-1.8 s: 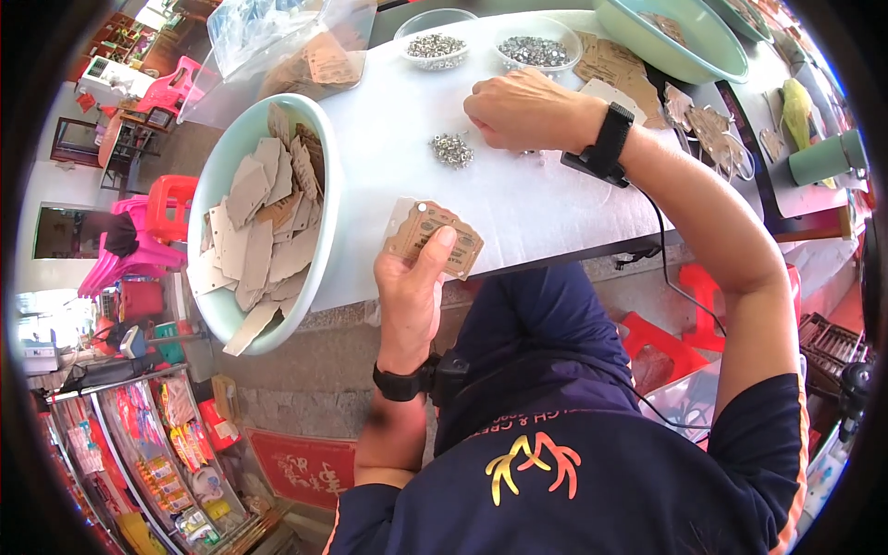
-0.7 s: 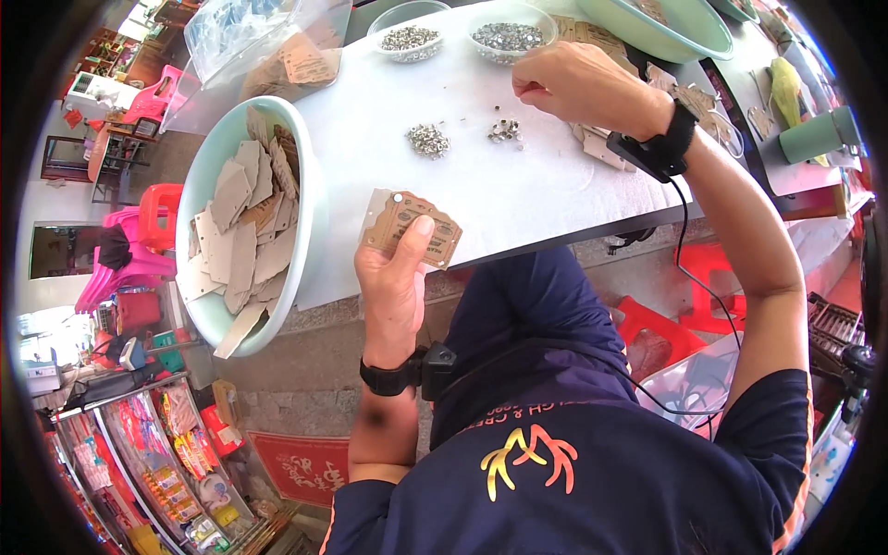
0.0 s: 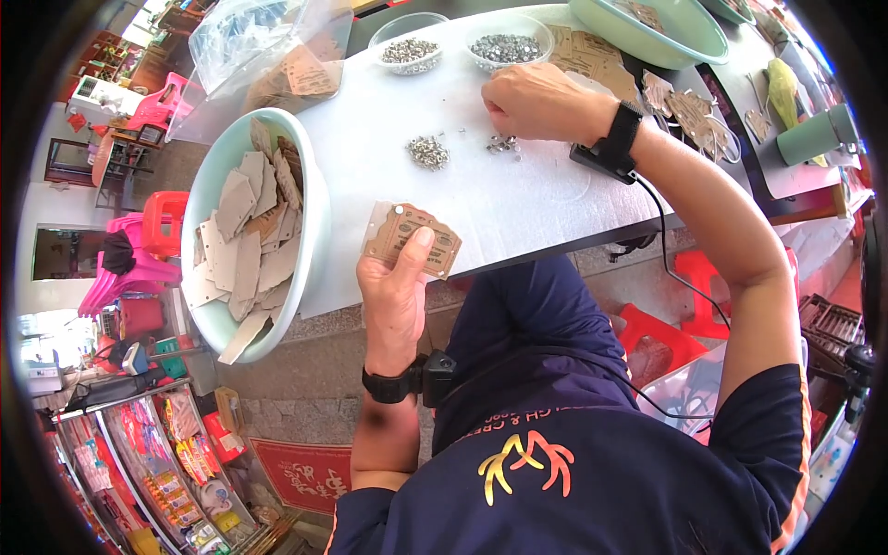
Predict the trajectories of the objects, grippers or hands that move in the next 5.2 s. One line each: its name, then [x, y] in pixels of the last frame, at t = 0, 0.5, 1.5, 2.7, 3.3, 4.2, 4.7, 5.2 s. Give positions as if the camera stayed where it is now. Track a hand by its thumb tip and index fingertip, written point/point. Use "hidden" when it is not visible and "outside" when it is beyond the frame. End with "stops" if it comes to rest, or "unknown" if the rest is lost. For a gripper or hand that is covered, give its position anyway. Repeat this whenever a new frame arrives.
brown printed tag with grey backing and rivets: [412, 239] [423, 223] [441, 209] [456, 231] [433, 212] [408, 232] stops
small silver rivet: hidden [484, 147] hidden hidden [455, 190] [438, 205] [430, 212] [431, 210]
left hand: [424, 235]/[416, 211] [436, 218]/[426, 193] [464, 200]/[460, 177] [485, 233]/[479, 203] [442, 206]/[441, 180] [436, 241]/[424, 213] stops
right hand: [506, 112]/[515, 108] [493, 143]/[492, 161] [490, 201]/[490, 191] [498, 224]/[501, 211] [510, 201]/[492, 215] [489, 181]/[496, 178] [463, 120]/[469, 117] [456, 125]/[463, 122]

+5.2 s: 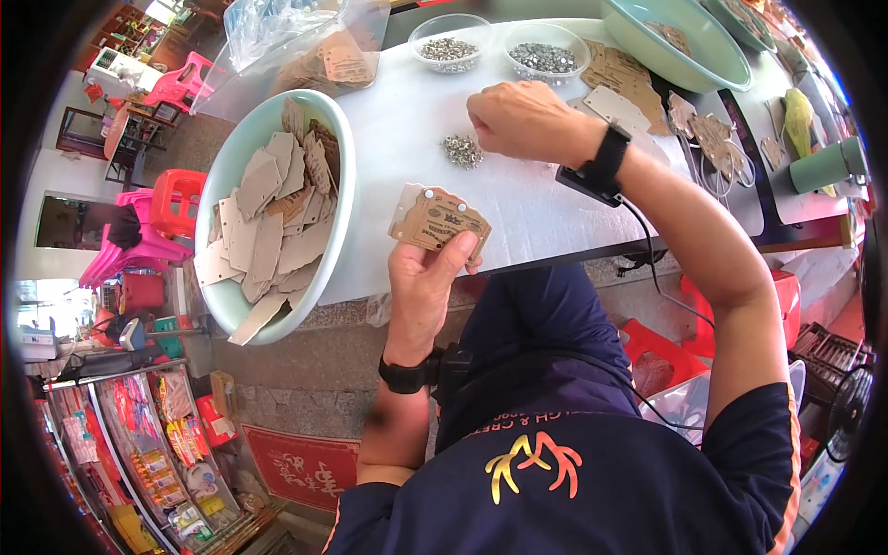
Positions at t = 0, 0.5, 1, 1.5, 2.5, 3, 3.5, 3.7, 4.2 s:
brown printed tag with grey backing and rivets: [440, 222] [446, 206] [473, 195] [473, 194] [465, 199] [454, 216] stops
small silver rivet: [462, 207] [464, 186] [491, 174] [492, 175] [486, 182] [477, 197] [469, 197] stops
left hand: [467, 238]/[456, 206] [472, 217]/[463, 185] [500, 210]/[494, 176] [498, 211]/[491, 175] [494, 211]/[484, 184] [486, 227]/[465, 190] [480, 228]/[461, 191] stops
right hand: [488, 127]/[494, 124] [565, 177]/[554, 171] [535, 209]/[521, 212] [530, 214]/[515, 163] [527, 210]/[515, 156] [510, 219]/[505, 183] [564, 193]/[561, 182] [603, 190]/[602, 185] [561, 166]/[570, 167]

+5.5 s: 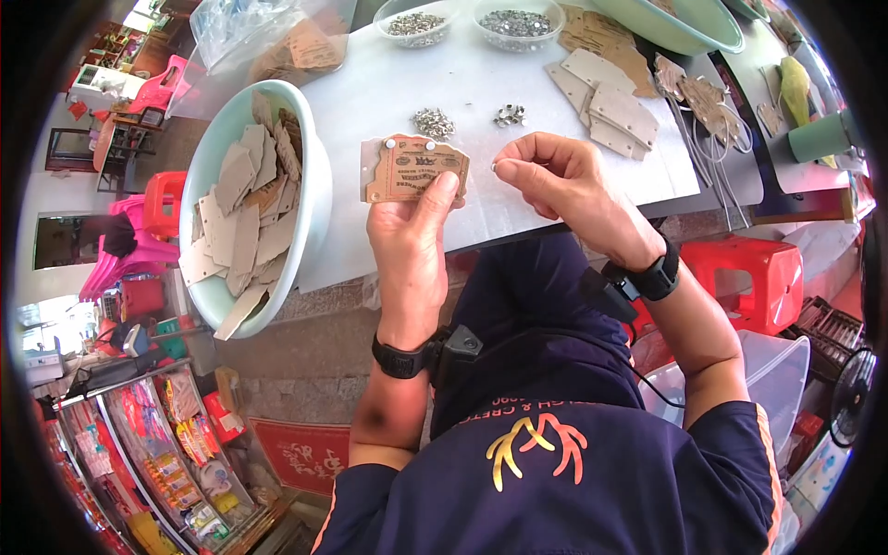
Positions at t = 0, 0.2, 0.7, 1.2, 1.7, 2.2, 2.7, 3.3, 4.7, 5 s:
brown printed tag with grey backing and rivets: [413, 169] [427, 160] [438, 161] [445, 165] [449, 181] [451, 186] [448, 186] [444, 181] stops
small silver rivet: [430, 144] [443, 134] [457, 134] [465, 137] [477, 150] [477, 162] [472, 156] [467, 152] [464, 147] [461, 147]
left hand: [449, 176]/[426, 143] [462, 169]/[439, 135] [474, 167]/[454, 136] [480, 169]/[451, 134] [481, 183]/[459, 147] [484, 193]/[467, 154] [476, 194]/[457, 155] [475, 186]/[466, 159] [479, 185]/[455, 151] [476, 185]/[451, 147]
right hand: [504, 168]/[502, 176] [510, 160]/[502, 179] [500, 172]/[496, 169] [503, 177]/[510, 171] [500, 183]/[498, 174] [503, 196]/[507, 186] [503, 185]/[499, 196] [501, 173]/[495, 170] [509, 171]/[500, 168] [509, 175]/[499, 168]

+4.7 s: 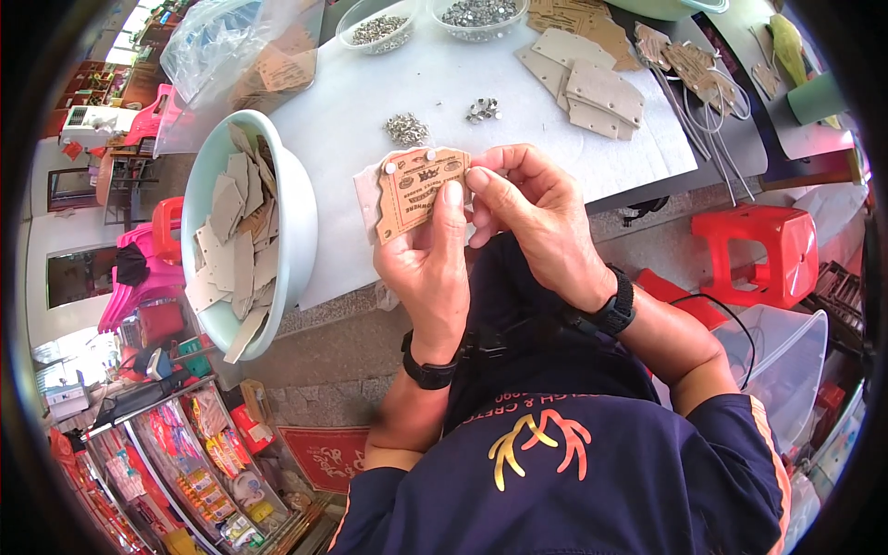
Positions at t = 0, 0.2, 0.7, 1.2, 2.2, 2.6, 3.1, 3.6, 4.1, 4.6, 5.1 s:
brown printed tag with grey backing and rivets: [413, 190] [411, 190] [418, 190] [416, 184] [424, 164] [428, 168] [430, 174] [435, 167] [426, 153] [473, 201] hidden
small silver rivet: [430, 154] [426, 156] [436, 156] [431, 149] [444, 136] [447, 137] [452, 140] [461, 139] [449, 129] [502, 194] hidden
left hand: [449, 192]/[422, 159] [445, 192]/[417, 156] [455, 192]/[424, 155] [449, 187]/[417, 150] [460, 169]/[427, 133] [464, 172]/[433, 135] [464, 174]/[441, 139] [472, 176]/[437, 130] [453, 161]/[427, 117] [444, 176]/[485, 179] [458, 179]/[472, 175]
right hand: [479, 173]/[473, 170] [479, 177]/[471, 170] [483, 185]/[482, 166] [487, 174]/[482, 173] [488, 170]/[484, 169] [484, 170]/[483, 168] [483, 171]/[476, 163] [494, 164]/[490, 174] [500, 144]/[486, 156] [522, 212]/[523, 222] [629, 15]/[617, 15]

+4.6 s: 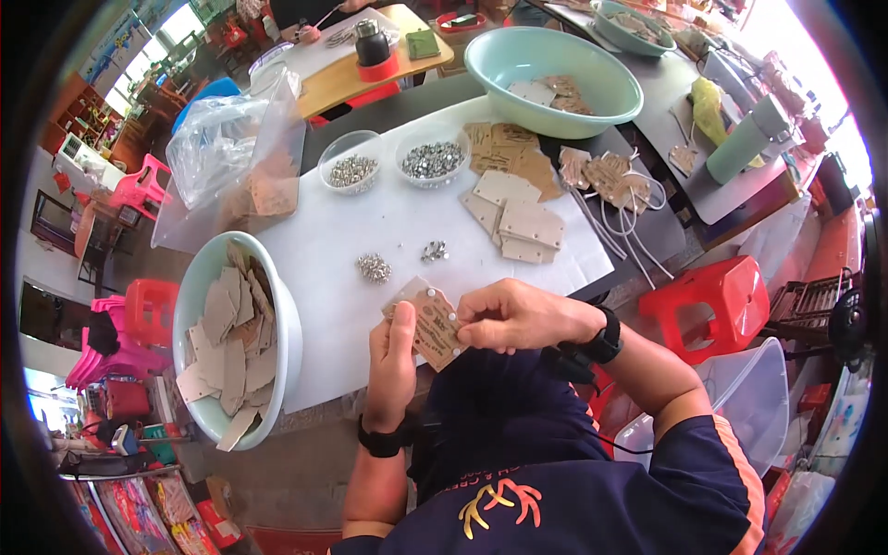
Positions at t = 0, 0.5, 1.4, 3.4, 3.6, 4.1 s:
plain grey backing card: [531, 223] [531, 223] [462, 267] [409, 308] stops
left hand: [406, 305]/[438, 305] [417, 306]/[428, 302] [449, 301]/[458, 281] [392, 312]/[404, 297] [392, 312]/[404, 297] [394, 308]/[403, 287]
right hand: [466, 330]/[469, 336] [547, 152]/[540, 150] [480, 304]/[472, 232] [483, 143]/[486, 129] [478, 129]/[478, 112] [500, 124]/[503, 109]

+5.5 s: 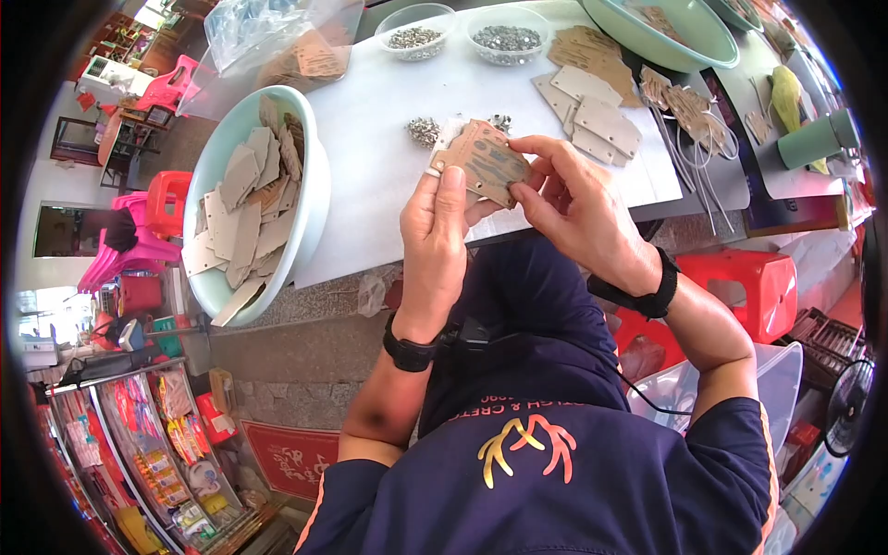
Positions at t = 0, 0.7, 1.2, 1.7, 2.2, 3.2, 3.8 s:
plain grey backing card: [469, 153] [491, 166] [479, 171] [483, 175] [478, 190] [505, 214] [490, 173]
brown printed tag: [486, 162] [492, 170] [480, 177] [487, 183] [479, 194] [495, 211] [489, 172]
left hand: [447, 167]/[477, 146] [446, 168]/[478, 170] [448, 185]/[467, 162] [448, 181]/[475, 162] [445, 185]/[469, 171] [473, 183]/[489, 189] [470, 194]/[481, 184]
right hand: [523, 194]/[519, 152] [509, 155]/[501, 146] [513, 164]/[506, 137] [512, 180]/[513, 129] [510, 197]/[509, 142] [511, 189]/[515, 179] [512, 172]/[507, 179]

